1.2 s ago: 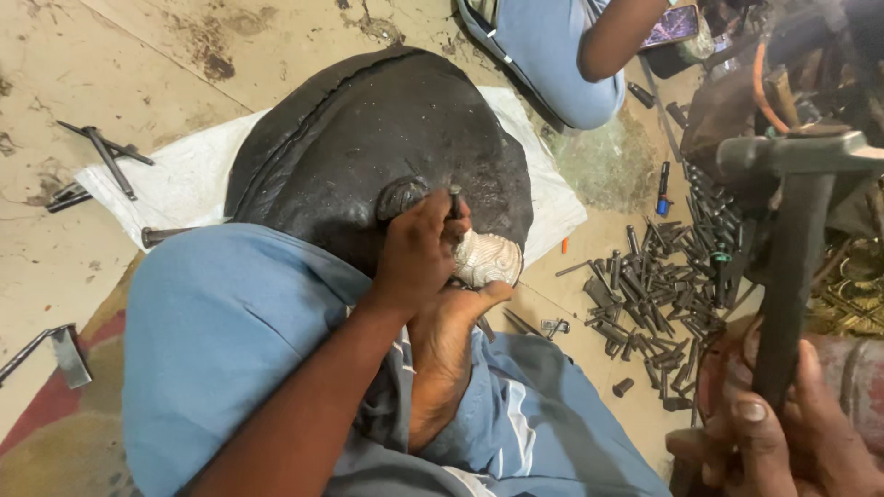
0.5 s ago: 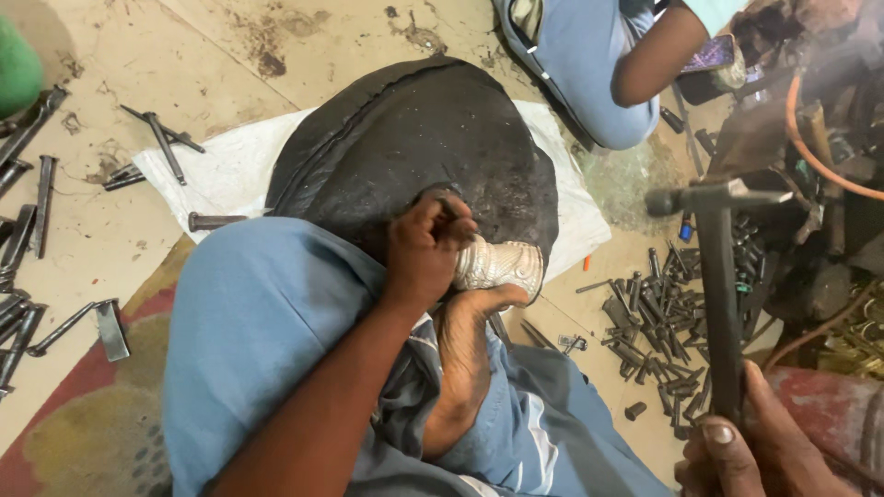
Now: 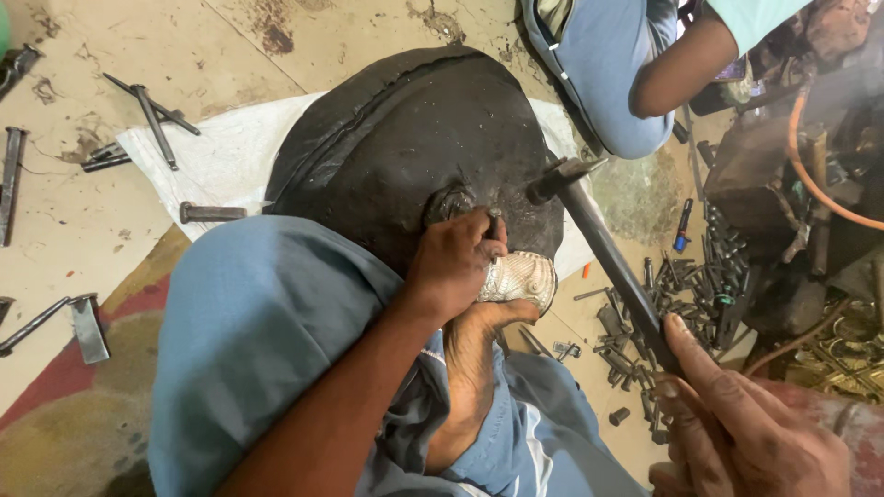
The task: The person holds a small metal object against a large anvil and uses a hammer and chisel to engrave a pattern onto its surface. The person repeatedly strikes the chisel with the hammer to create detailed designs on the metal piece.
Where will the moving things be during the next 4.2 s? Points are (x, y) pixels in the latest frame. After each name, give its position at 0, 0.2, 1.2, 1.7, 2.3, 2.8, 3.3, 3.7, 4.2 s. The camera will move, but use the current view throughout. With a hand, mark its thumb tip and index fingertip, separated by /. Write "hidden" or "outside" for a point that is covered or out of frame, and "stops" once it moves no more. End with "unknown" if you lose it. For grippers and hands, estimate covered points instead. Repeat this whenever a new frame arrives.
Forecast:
dark-handled metal hammer: (612, 262) (603, 267) (731, 257) (725, 228) (635, 231) (579, 234) (567, 244) (611, 278) (594, 271)
small steel chisel: (492, 228) (496, 231) (490, 218) (500, 216) (484, 212) (483, 217) (471, 254) (493, 263) (488, 251)
left hand: (508, 243)/(496, 237) (504, 248)/(499, 240) (501, 228)/(497, 226) (516, 223)/(502, 226) (499, 219)/(491, 217) (488, 236)/(493, 230) (487, 269)/(492, 264) (498, 278)/(512, 274) (505, 265)/(505, 257)
right hand: (671, 404)/(679, 332) (659, 395)/(665, 330) (753, 400)/(756, 347) (732, 364)/(735, 310) (741, 343)/(748, 293) (549, 272)/(546, 250) (546, 292)/(541, 278) (545, 315)/(548, 302) (551, 309)/(549, 297)

